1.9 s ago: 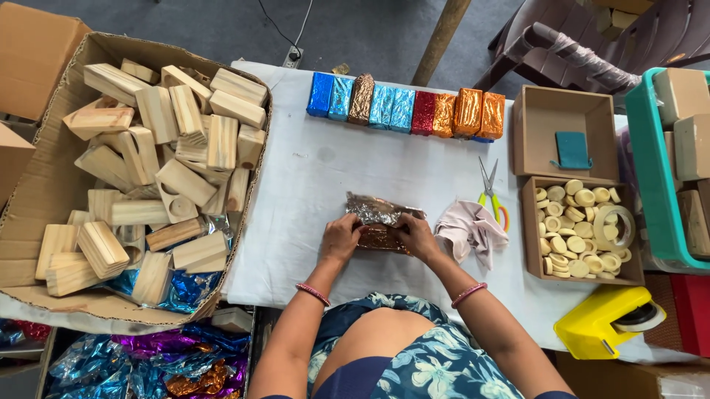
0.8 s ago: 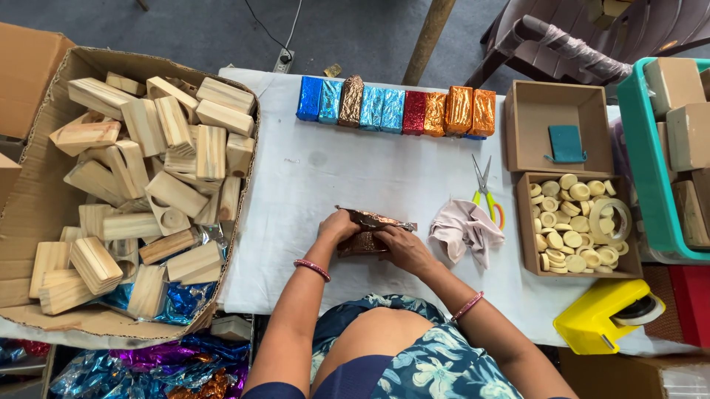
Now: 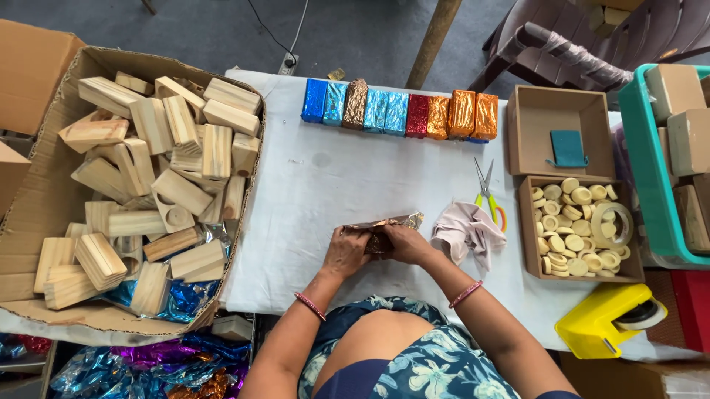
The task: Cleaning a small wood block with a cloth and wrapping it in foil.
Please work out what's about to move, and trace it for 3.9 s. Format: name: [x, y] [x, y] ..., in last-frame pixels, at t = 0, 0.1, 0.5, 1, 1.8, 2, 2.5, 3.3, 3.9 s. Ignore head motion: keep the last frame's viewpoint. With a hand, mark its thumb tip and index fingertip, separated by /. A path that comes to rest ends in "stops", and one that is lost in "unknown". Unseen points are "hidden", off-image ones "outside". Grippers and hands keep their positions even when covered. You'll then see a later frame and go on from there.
wood block in copper-brown foil: [377, 235] [377, 234] [374, 238] [374, 244] [375, 236] [373, 234] [381, 229] [398, 221] [400, 225]
left hand: [372, 253]/[370, 232] [373, 257]/[371, 231] [372, 250]/[372, 234] [374, 259]/[373, 237] [357, 239]/[360, 224] [358, 232]/[361, 227] [376, 231]/[377, 224] stops
right hand: [382, 257]/[380, 229] [382, 255]/[383, 231] [381, 235]/[380, 215] [386, 245]/[384, 237] [389, 241]/[382, 229] [386, 238]/[381, 227] [391, 237]/[387, 223] [629, 330]/[626, 336] [625, 335]/[618, 332]

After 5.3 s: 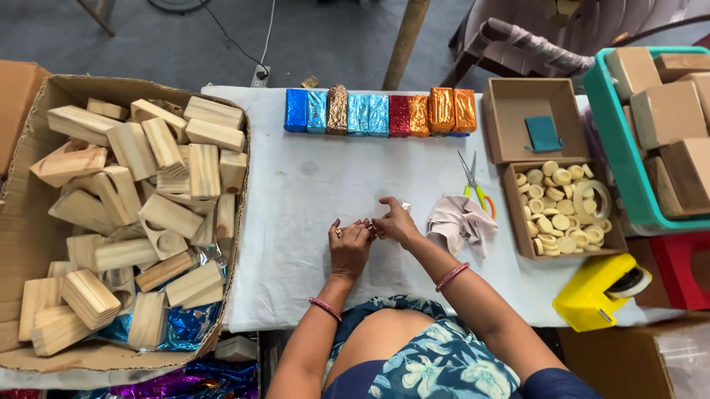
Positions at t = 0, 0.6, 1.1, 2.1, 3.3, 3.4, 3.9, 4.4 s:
wood block in copper-brown foil: [371, 227] [375, 227] [363, 229] [382, 237] [390, 237] [390, 236] [396, 235] [395, 238]
left hand: [370, 234]/[367, 230] [370, 235]/[368, 232] [368, 255]/[366, 251] [376, 246]/[374, 233] [386, 246]/[385, 236] [385, 241]/[385, 234] [386, 238]/[386, 230] [385, 243]/[383, 237]
right hand: [373, 219]/[381, 201] [378, 236]/[397, 217] [378, 235]/[374, 219] [392, 246]/[392, 235] [407, 245]/[397, 238] [430, 246]/[428, 240] [615, 307]/[613, 312] [610, 301]/[606, 304]

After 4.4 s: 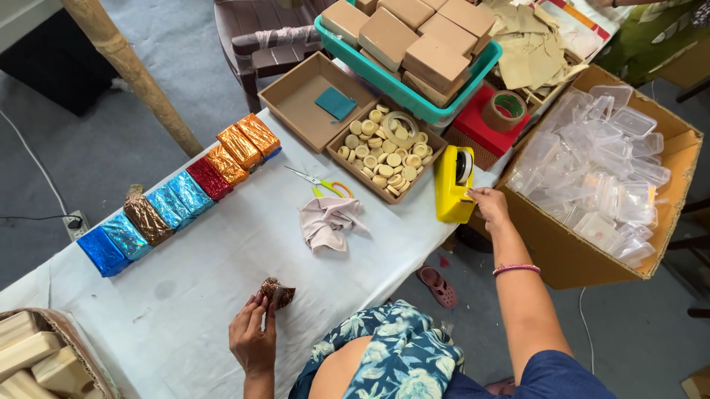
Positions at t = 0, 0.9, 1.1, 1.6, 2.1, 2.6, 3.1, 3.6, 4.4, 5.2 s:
wood block in copper-brown foil: [276, 294] [275, 292] [276, 293] [274, 294] [272, 294] [270, 294] [263, 306] [265, 303] [264, 300] [260, 299]
left hand: [271, 306]/[265, 303] [269, 304]/[264, 301] [269, 304]/[264, 301] [267, 305]/[262, 301] [264, 305]/[260, 302] [262, 305]/[256, 300] [263, 316]/[257, 312] [267, 313]/[257, 316] [276, 309]/[262, 298] [275, 298]/[250, 289]
right hand: [467, 191]/[468, 194] [479, 199]/[471, 200] [469, 199]/[465, 200] [464, 209]/[465, 209] [467, 207]/[469, 208] [428, 233]/[433, 232] [263, 305]/[270, 305] [271, 296]/[281, 292] [293, 287]/[296, 284] [272, 309]/[259, 288]

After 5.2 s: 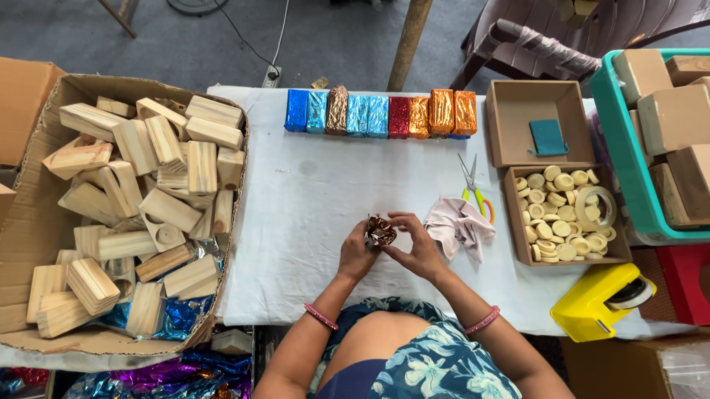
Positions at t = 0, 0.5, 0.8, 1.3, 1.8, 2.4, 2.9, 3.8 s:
left hand: [386, 242]/[375, 219] [383, 245]/[380, 224] [380, 244]/[373, 226] [384, 245]/[377, 226] [389, 249]/[381, 230] [388, 248]/[368, 215] [397, 253]/[366, 212] [389, 253]/[369, 237]
right hand: [385, 247]/[390, 224] [391, 243]/[389, 234] [402, 225]/[406, 217] [402, 231]/[401, 226] [407, 234]/[406, 227] [382, 253]/[396, 233] [379, 256]/[398, 238] [388, 260]/[388, 254]

